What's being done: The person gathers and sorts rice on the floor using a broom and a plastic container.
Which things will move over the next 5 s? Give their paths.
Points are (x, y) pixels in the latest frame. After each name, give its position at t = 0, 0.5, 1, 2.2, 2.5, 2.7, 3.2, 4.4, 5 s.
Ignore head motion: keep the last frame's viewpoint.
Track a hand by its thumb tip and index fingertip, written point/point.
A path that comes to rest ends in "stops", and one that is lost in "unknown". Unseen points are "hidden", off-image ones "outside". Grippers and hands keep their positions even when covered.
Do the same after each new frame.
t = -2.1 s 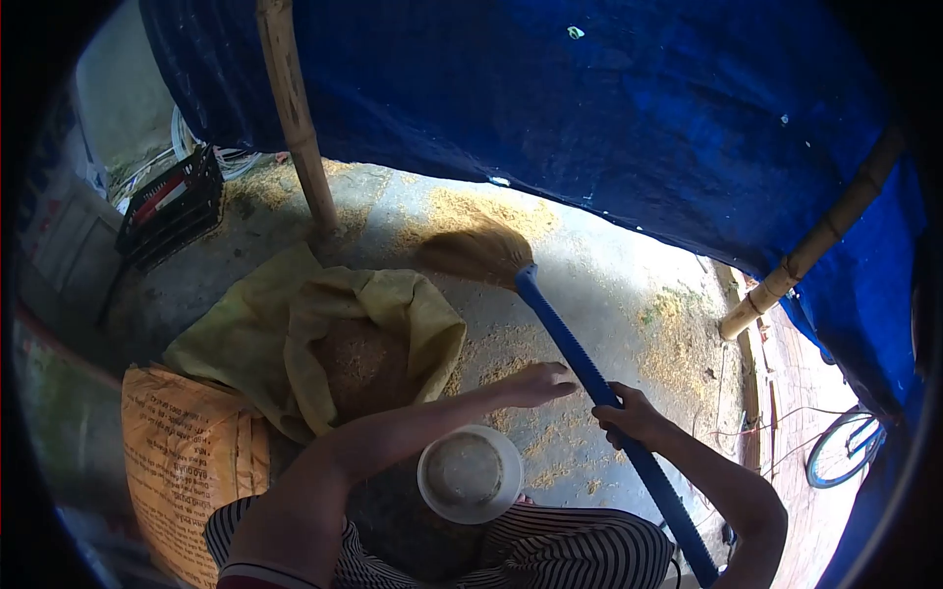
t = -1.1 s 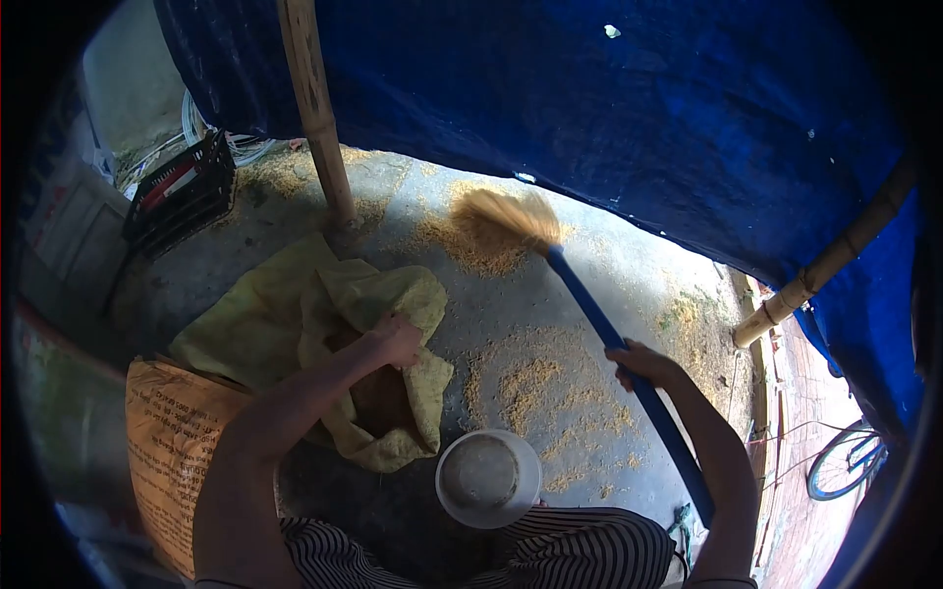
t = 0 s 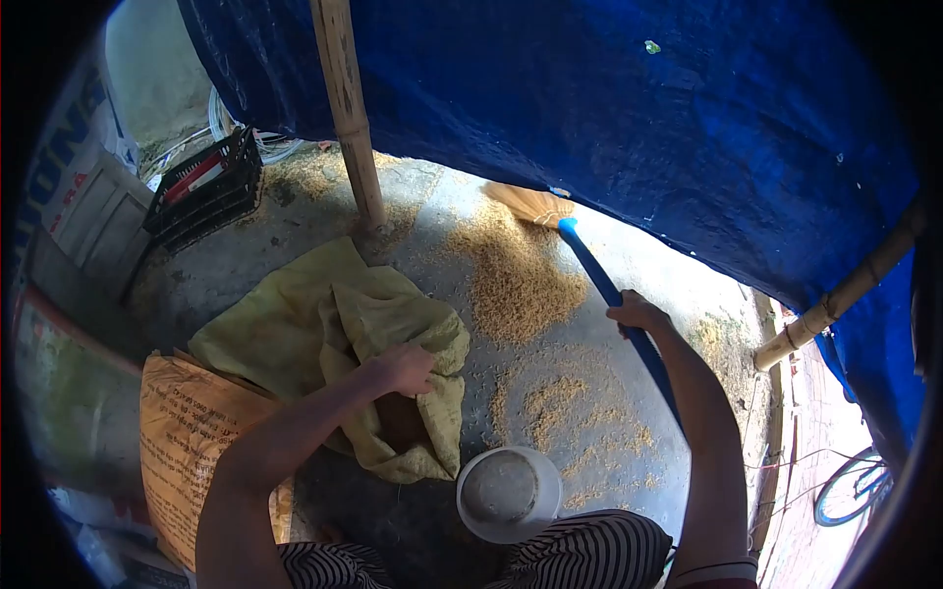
straw broom with blue handle: (597, 274) (673, 339) (556, 263) (640, 358) (679, 368) (635, 323) (671, 364) (680, 361) (677, 412)
yellow-green woven sack: (346, 350) (343, 357) (338, 357) (358, 355) (351, 362) (345, 363) (352, 365) (374, 365) (395, 360)
left hand: (426, 389)/(417, 375) (419, 390)/(407, 370) (415, 396)/(405, 375) (435, 388)/(422, 369) (428, 389)/(420, 369) (404, 384)/(398, 367) (423, 380)/(417, 362) (490, 340)/(501, 326) (476, 333)/(496, 320)
right hand: (611, 313)/(619, 311) (740, 408)/(736, 390) (589, 294)/(593, 282) (685, 425)/(686, 410) (746, 442)/(746, 418) (692, 385)/(690, 346) (754, 418)/(741, 378) (693, 437)/(703, 400) (672, 505)/(689, 472)

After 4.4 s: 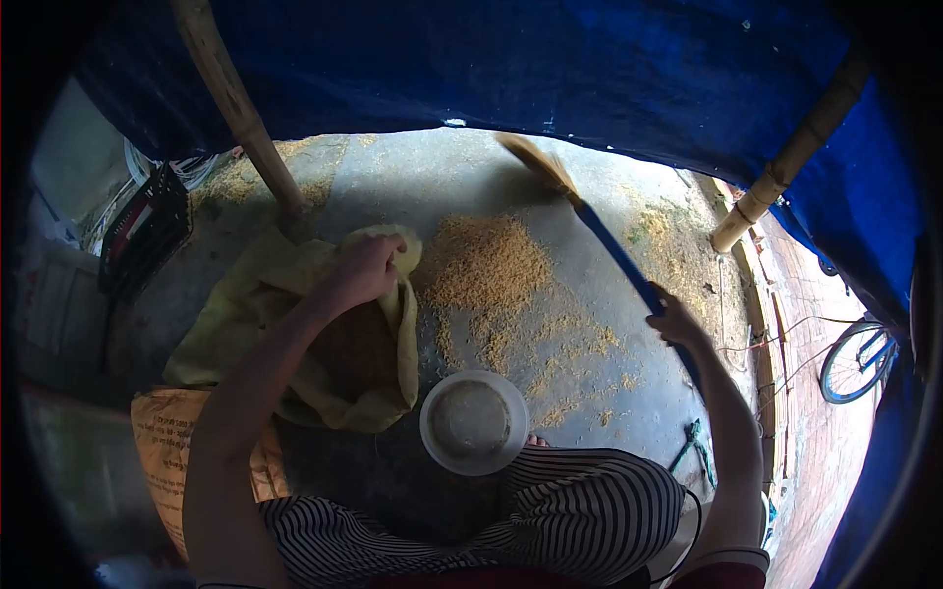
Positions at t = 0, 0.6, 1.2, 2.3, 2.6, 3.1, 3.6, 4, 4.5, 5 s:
straw broom with blue handle: (613, 247) (625, 300) (631, 262) (626, 347) (665, 317) (636, 373) (669, 339) (674, 322) (688, 304) (690, 301)
yellow-green woven sack: (306, 327) (326, 319) stops
left hand: (393, 268)/(401, 251) (382, 266)/(398, 249) (398, 275)/(406, 256) (507, 267)/(517, 245) (520, 268)/(530, 253) (529, 285)/(537, 271) (508, 284)/(515, 270) (536, 277)/(543, 265) (512, 284)/(517, 269) (524, 283)/(528, 268)
right hand: (650, 322)/(651, 283) (648, 400)/(658, 361) (662, 336)/(664, 294) (639, 427)/(654, 385) (678, 415)/(698, 383) (661, 485)/(687, 441) (673, 397)/(687, 365) (704, 417)/(712, 373) (700, 356)/(703, 329) (707, 346)/(701, 318)

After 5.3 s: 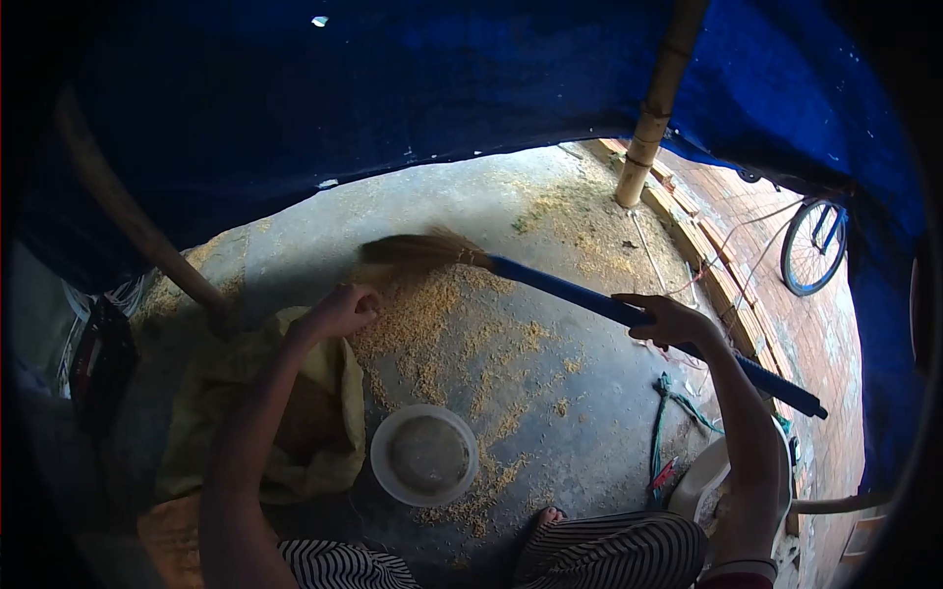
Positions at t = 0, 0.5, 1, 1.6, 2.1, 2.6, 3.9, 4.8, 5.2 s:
straw broom with blue handle: (557, 286) (522, 218) (462, 261) (538, 286) (494, 278) (511, 274) (516, 310) stops
yellow-green woven sack: (268, 408) (260, 408) (261, 416) (243, 419) (195, 396) (229, 389) (226, 391) (191, 385) (249, 406)
left hand: (373, 316)/(377, 301) (344, 336)/(343, 309) (309, 380)/(312, 366) (215, 371)/(220, 353) (114, 329)/(114, 317) (227, 297)/(233, 282) (197, 417)/(190, 408) (85, 313)/(90, 318) (220, 382)/(213, 347)
right hand: (639, 333)/(619, 297) (544, 246)/(539, 220) (525, 290)/(497, 259) (594, 342)/(580, 301) (555, 340)/(539, 299) (570, 341)/(557, 300) (240, 418)/(211, 392) (284, 281)/(279, 266) (334, 373)/(329, 364)

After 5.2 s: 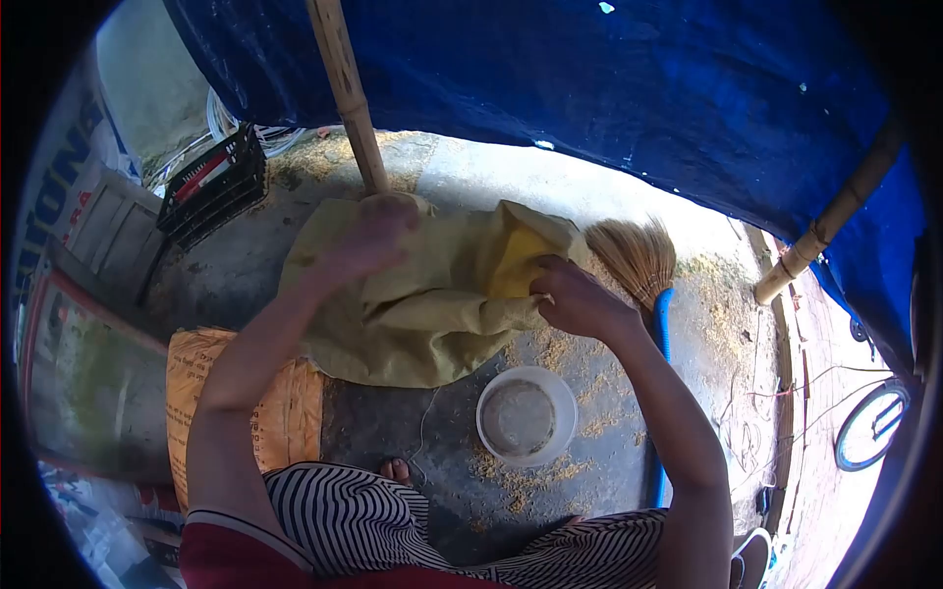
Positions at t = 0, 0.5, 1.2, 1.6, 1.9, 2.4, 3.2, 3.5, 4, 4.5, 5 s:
straw broom with blue handle: (662, 336) (662, 336) (662, 336) (662, 336) (662, 336) (662, 336) (662, 336) (662, 336) (662, 336) (671, 360) (662, 303)
yellow-green woven sack: (420, 292) (425, 280) (420, 258) (390, 232) (415, 273) (375, 291) (411, 270) (411, 270) (411, 270) (411, 270) (373, 285)
white plastic container: (526, 417) (526, 417) (526, 417) (526, 417) (526, 417) (526, 417) (547, 399) (654, 396) (732, 431) stops
left hand: (397, 255)/(410, 221) (387, 172)/(382, 171) (361, 153)/(366, 155) (273, 101)/(264, 99) (345, 136)/(320, 106) (356, 227)/(369, 221) (528, 365)/(529, 358) (637, 372)/(630, 377) (585, 385)/(580, 382) (539, 358)/(540, 352) (397, 268)/(411, 241)
right hand: (541, 306)/(535, 296) (547, 318)/(540, 321) (559, 228)/(549, 214) (553, 240)/(537, 227) (542, 252)/(527, 238) (606, 274)/(594, 256) (647, 403)/(640, 401) (689, 407)/(688, 387) (728, 444)/(695, 461) (653, 457)/(667, 452) (670, 370)/(681, 349)

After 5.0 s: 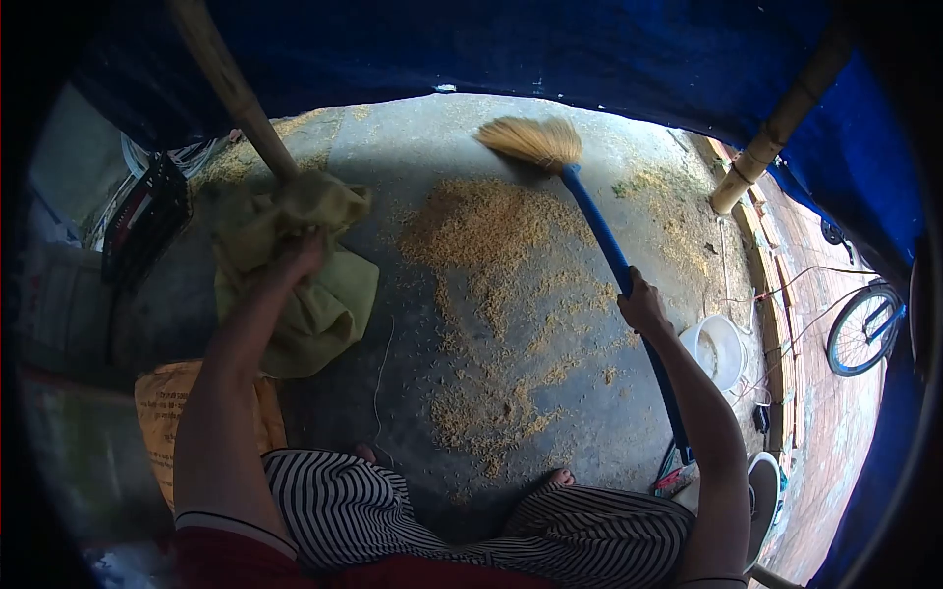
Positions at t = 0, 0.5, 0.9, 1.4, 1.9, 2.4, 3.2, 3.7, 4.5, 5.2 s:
straw broom with blue handle: (598, 227) (600, 210) (491, 197) (642, 230) (605, 294) (599, 315) (592, 273) stops
yellow-green woven sack: (292, 277) (275, 289) (279, 282) (290, 268) (297, 269) (299, 271) (285, 274) (297, 286) (302, 275) (340, 261)
left hand: (316, 252)/(324, 221) (264, 269)/(252, 222) (275, 259)/(264, 224) (339, 224)/(329, 218) (370, 212)/(367, 217) (369, 216)/(364, 218) (429, 305)/(435, 293) (305, 283)/(300, 261) (326, 284)/(333, 269) (351, 235)/(357, 221)
right hand: (623, 299)/(632, 274) (683, 306)/(680, 267) (557, 252)/(546, 216) (708, 337)/(710, 301) (678, 428)/(681, 390) (656, 450)/(661, 417) (509, 289)/(503, 245) (348, 366)/(346, 354) (318, 333)/(317, 305) (375, 350)/(386, 343)

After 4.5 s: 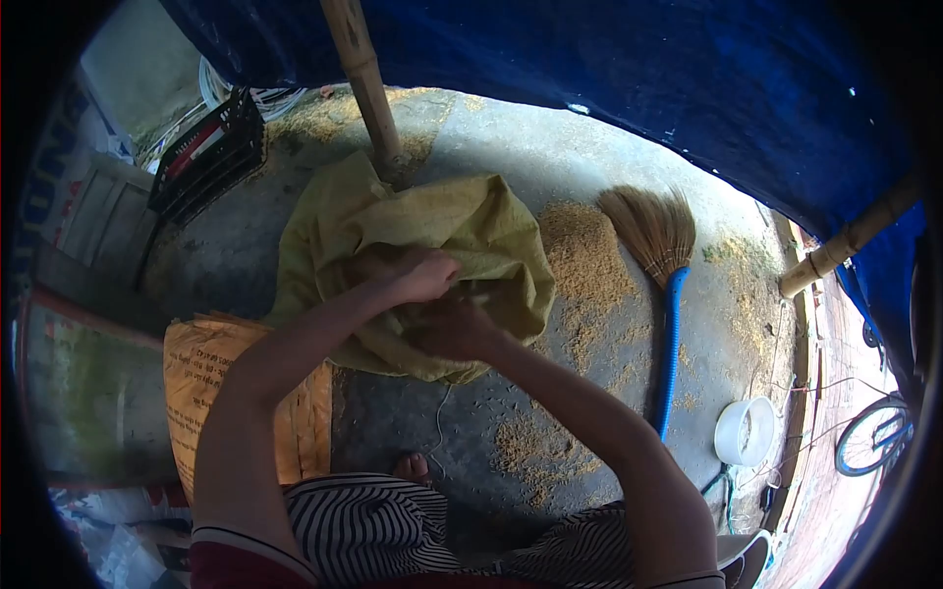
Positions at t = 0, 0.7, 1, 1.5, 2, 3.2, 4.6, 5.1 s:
yellow-green woven sack: (410, 272) (442, 262) (487, 284) (505, 273) (435, 263) (414, 249) stops
white plastic container: (746, 431) (746, 431) (746, 431) (754, 428) (662, 335) (656, 315) (602, 191) (603, 241)
left hand: (432, 288)/(441, 273) (449, 232)/(457, 218) (536, 235)/(547, 205) (602, 369)/(614, 353) (441, 295)/(464, 257) (513, 291)/(515, 227) (531, 294)/(532, 227) (582, 289)/(568, 251)
right hand: (414, 339)/(416, 308) (471, 370)/(479, 363) (653, 343)/(651, 332) (735, 435)/(732, 433) (659, 378)/(653, 373) (678, 346)/(669, 342) (601, 223)/(590, 178) (596, 290)/(631, 229)

